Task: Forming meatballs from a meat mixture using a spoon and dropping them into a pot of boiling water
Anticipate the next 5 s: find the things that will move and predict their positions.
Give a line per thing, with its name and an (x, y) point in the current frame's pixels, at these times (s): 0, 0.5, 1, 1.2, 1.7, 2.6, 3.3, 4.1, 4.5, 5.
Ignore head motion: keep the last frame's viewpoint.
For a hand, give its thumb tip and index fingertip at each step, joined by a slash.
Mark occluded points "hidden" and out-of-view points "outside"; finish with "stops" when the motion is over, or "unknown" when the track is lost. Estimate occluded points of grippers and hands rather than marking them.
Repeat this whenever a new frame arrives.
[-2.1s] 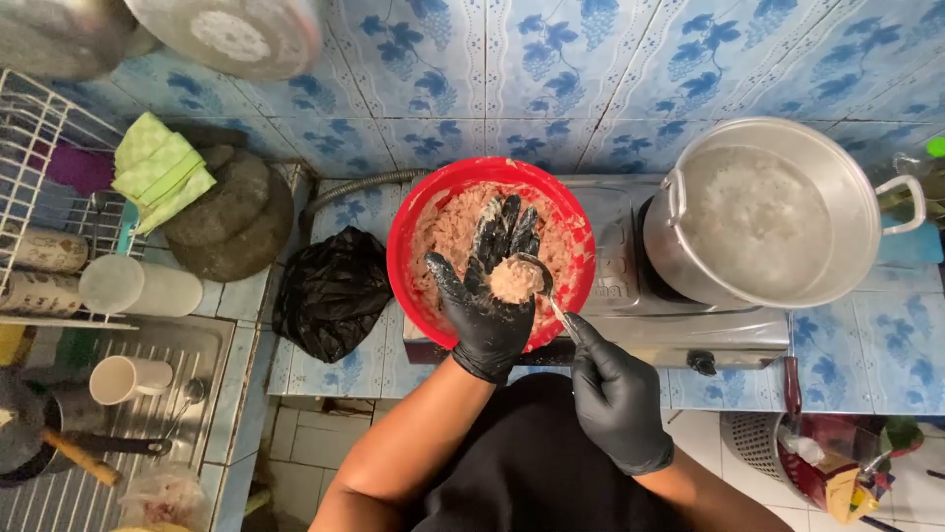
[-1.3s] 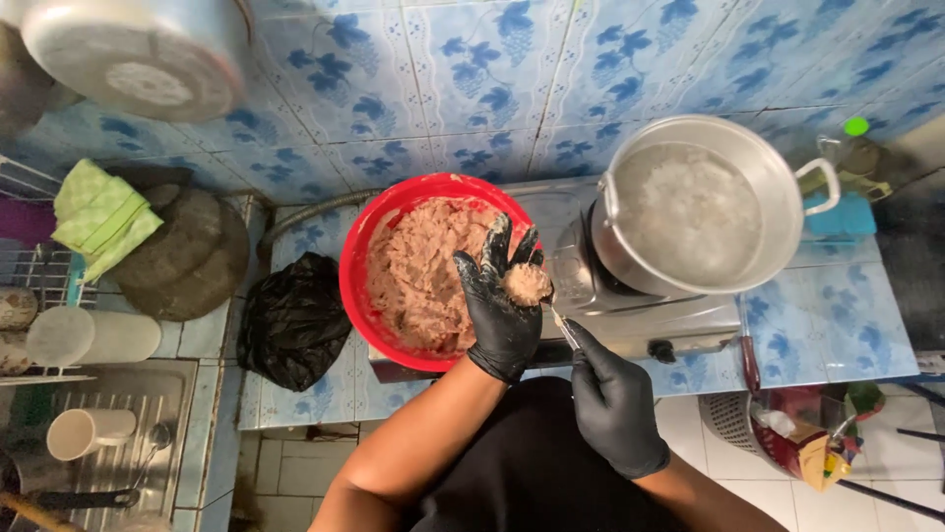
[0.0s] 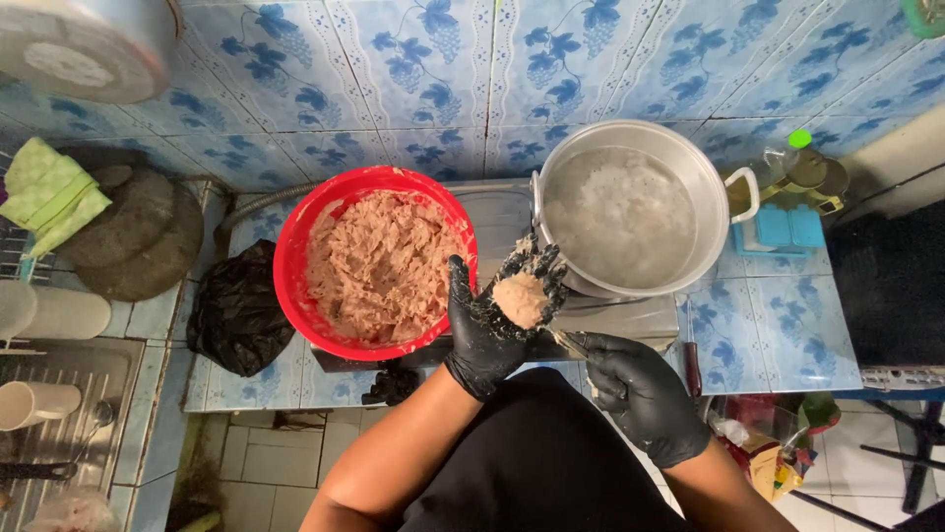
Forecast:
metal spoon: (555, 334) (659, 247) (659, 213) (746, 171) (533, 282) (431, 259) (422, 274) (411, 291) (410, 289) (402, 273)
round pink meatball: (518, 299) (622, 224) (631, 201) hidden hidden hidden hidden hidden hidden hidden
left hand: (454, 257)/(548, 245) (450, 257)/(498, 255) (441, 263)/(482, 264) (430, 265)/(457, 274) (320, 289)/(347, 294) (273, 324)/(324, 277) (275, 315)/(342, 273) (276, 305)/(350, 274) (221, 306)/(286, 261) (279, 261)/(331, 246)
right hand: (593, 358)/(573, 336) (676, 259)/(671, 247) (678, 232)/(663, 218) (774, 213)/(766, 184) (565, 297)/(543, 291) (441, 270)/(446, 269) (417, 297)/(426, 302) (422, 296)/(422, 297) (422, 288)/(420, 280) (428, 282)/(421, 277)

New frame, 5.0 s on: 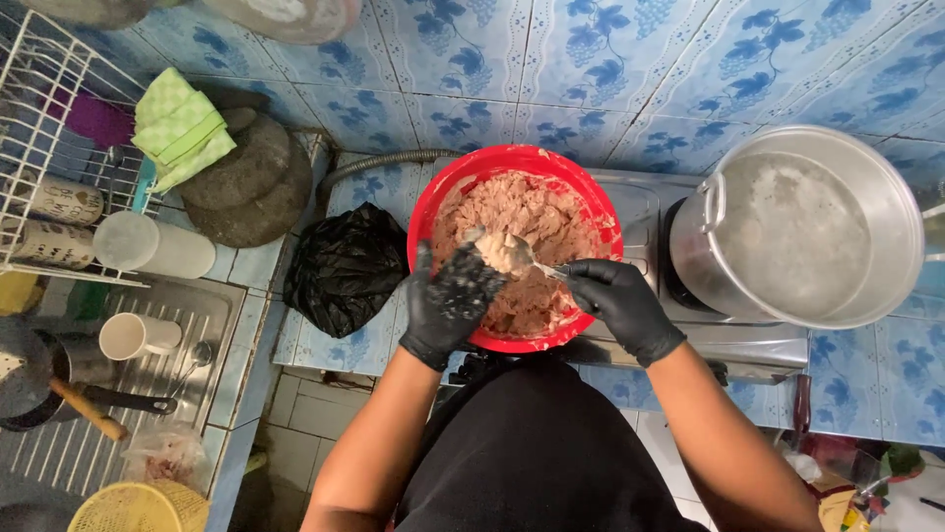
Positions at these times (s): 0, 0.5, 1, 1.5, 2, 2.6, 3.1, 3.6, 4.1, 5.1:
metal spoon: (542, 267) (550, 289) (551, 267) (536, 270) (506, 276) (497, 280) (523, 272) (536, 267) (553, 270) (512, 293)
lump of pink meat mixture: (498, 253) (513, 285) (478, 277) (442, 263) (434, 260) (434, 258) (428, 252) (490, 251) (505, 275) (435, 252)
left hand: (421, 238)/(476, 229) (518, 276)/(542, 274) (460, 238)/(487, 245) (438, 236)/(455, 233) (417, 246)/(438, 226) (398, 234)/(439, 220) (377, 225)/(438, 217) (431, 229)/(493, 213) (481, 232)/(518, 243) (420, 228)/(442, 232)
right hand: (571, 282)/(562, 275) (573, 288)/(568, 283) (582, 279)/(573, 271) (553, 283)/(550, 279) (527, 291)/(518, 275) (512, 267)/(498, 274) (557, 293)/(540, 281) (565, 288)/(556, 269) (572, 275)/(573, 269) (532, 302)/(523, 296)

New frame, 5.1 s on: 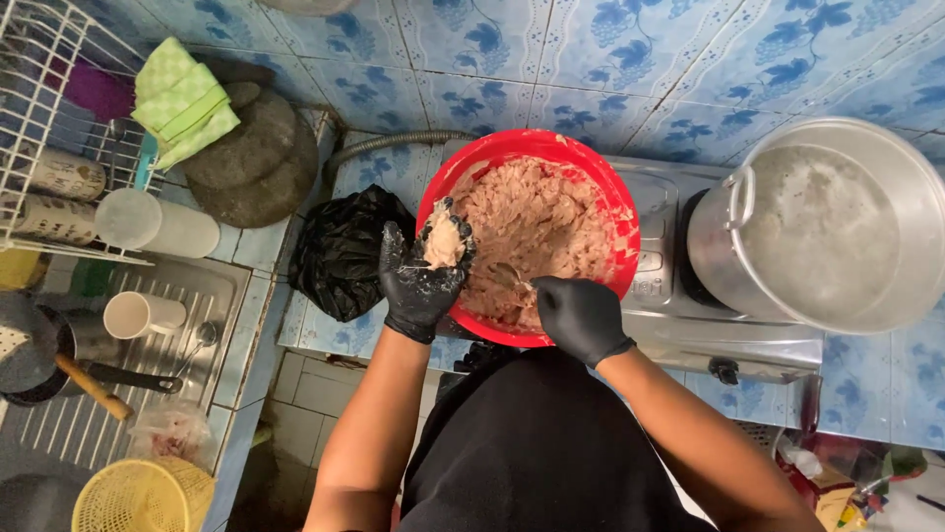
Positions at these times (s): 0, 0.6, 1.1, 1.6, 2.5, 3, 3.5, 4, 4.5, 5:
metal spoon: (521, 284) (507, 294) (505, 301) (512, 308) (543, 263) (544, 264) (566, 283) (586, 278) (613, 265) (602, 278)
lump of pink meat mixture: (443, 239) (443, 240) (444, 240) (448, 238) (484, 250) (502, 257) (509, 273) (515, 275) (514, 268) (565, 254)
left hand: (428, 214)/(451, 219) (423, 215)/(453, 218) (421, 216)/(458, 216) (417, 217)/(461, 214) (430, 213)/(485, 208) (488, 225)/(508, 226) (527, 271)/(526, 247) (526, 259)/(521, 244) (512, 238)/(522, 243) (606, 282)/(569, 242)
right hand: (542, 294)/(532, 288) (528, 297)/(522, 291) (527, 303)/(518, 300) (534, 310)/(527, 306) (568, 279)/(560, 261) (574, 277)/(569, 269) (583, 291)/(587, 285) (608, 288)/(613, 286) (639, 284)/(631, 296) (631, 294)/(614, 293)

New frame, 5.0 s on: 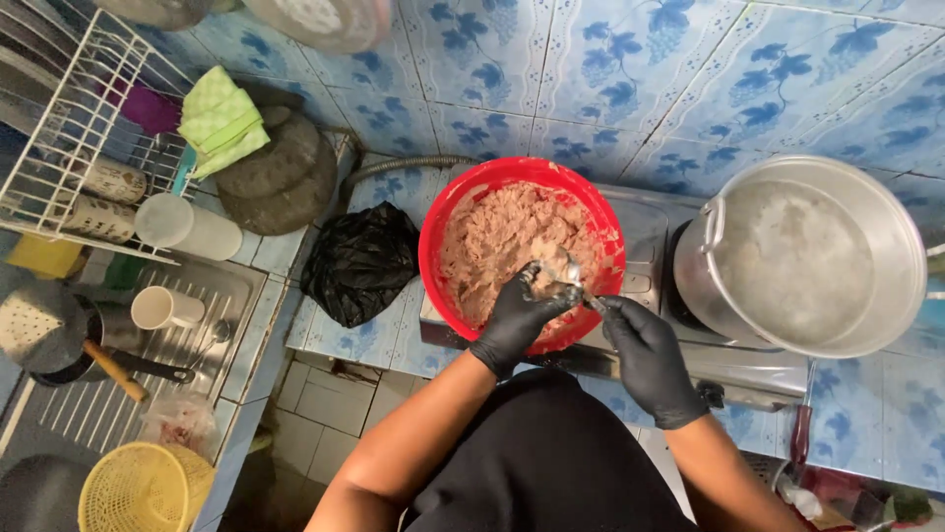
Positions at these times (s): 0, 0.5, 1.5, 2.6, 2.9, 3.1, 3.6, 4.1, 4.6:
metal spoon: (582, 291) (590, 296) (601, 291) (592, 315) (594, 298) (607, 303) (602, 310) (593, 309) (595, 316)
lump of pink meat mixture: (549, 267) (546, 264) (538, 282) (516, 282) (531, 281) (526, 281) (532, 285) stops
left hand: (583, 294)/(555, 258) (581, 268)/(556, 252) (571, 296)/(542, 280) (501, 251)/(520, 244) (519, 256)/(546, 252) (513, 252)/(539, 246) (528, 266)/(533, 255) (533, 274)/(542, 264) (520, 257)/(555, 260)
right hand: (607, 307)/(593, 306) (610, 310)/(600, 298) (631, 298)/(627, 297) (626, 330)/(615, 322) (624, 308)/(611, 303) (642, 316)/(633, 305) (635, 329)/(627, 315) (621, 329)/(615, 312) (628, 343)/(618, 324)

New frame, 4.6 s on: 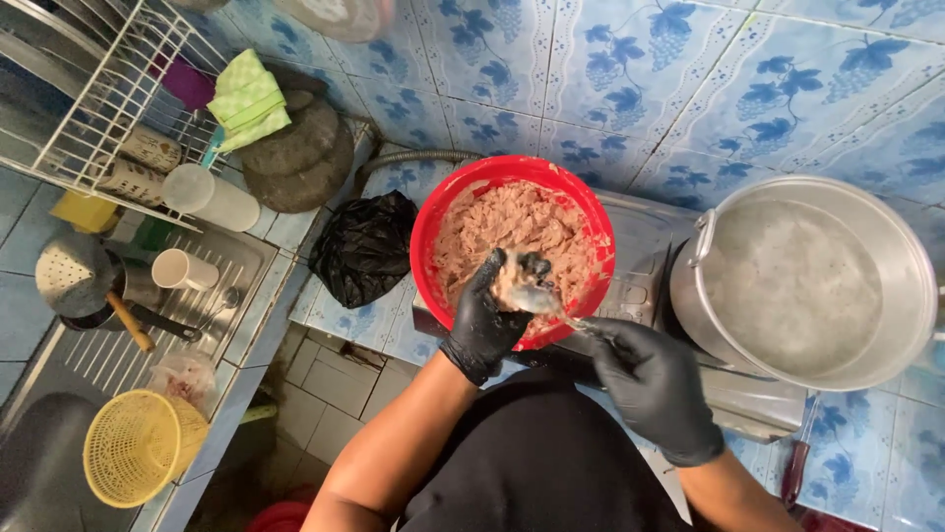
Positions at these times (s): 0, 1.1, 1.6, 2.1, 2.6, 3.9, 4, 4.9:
metal spoon: (563, 315) (552, 310) (559, 303) (539, 322) (535, 325) (544, 304) (549, 306) (553, 307)
lump of pink meat mixture: (511, 281) (501, 281) (507, 278) (504, 280) (492, 289) (484, 248) (484, 247) (483, 239)
left hand: (500, 251)/(535, 257) (478, 243)/(525, 230) (482, 256)/(529, 242) (479, 242)/(527, 230) (453, 240)/(510, 224) (433, 207)/(497, 198) (429, 211)/(497, 198) (426, 209)/(490, 194)
right hand: (592, 345)/(585, 325) (582, 344)/(571, 323) (593, 338)/(581, 313) (578, 365)/(560, 333) (567, 343)/(550, 335) (568, 322)/(563, 310) (569, 324)/(567, 311) (573, 330)/(572, 312)

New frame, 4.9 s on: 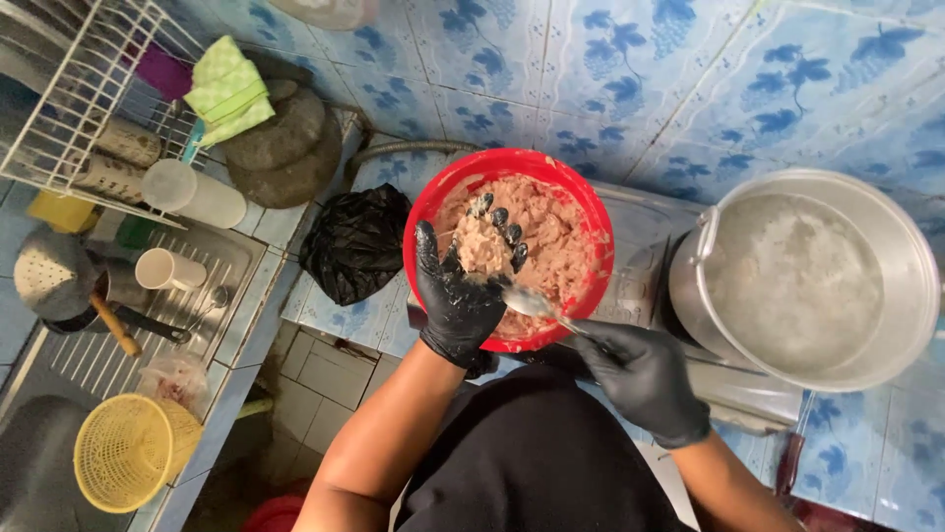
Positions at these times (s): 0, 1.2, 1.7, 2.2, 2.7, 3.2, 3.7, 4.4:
metal spoon: (554, 313) (552, 304) (534, 325) (538, 326) (552, 308) (521, 325) (589, 309) (552, 318)
lump of pink meat mixture: (481, 245) (487, 282) (493, 299) (500, 297) (499, 288) (483, 284) stops
left hand: (421, 215)/(488, 198) (434, 245)/(497, 218) (453, 272)/(497, 252) (442, 253)/(489, 245) (444, 249)/(491, 227) (426, 259)/(467, 231) (423, 254)/(489, 229) (425, 245)/(497, 216)
right hand: (574, 338)/(574, 318) (580, 342)/(572, 311) (569, 370)/(554, 336) (569, 348)/(550, 336) (582, 342)/(564, 318) (549, 353)/(533, 326) (616, 353)/(607, 331) (579, 344)/(574, 338)

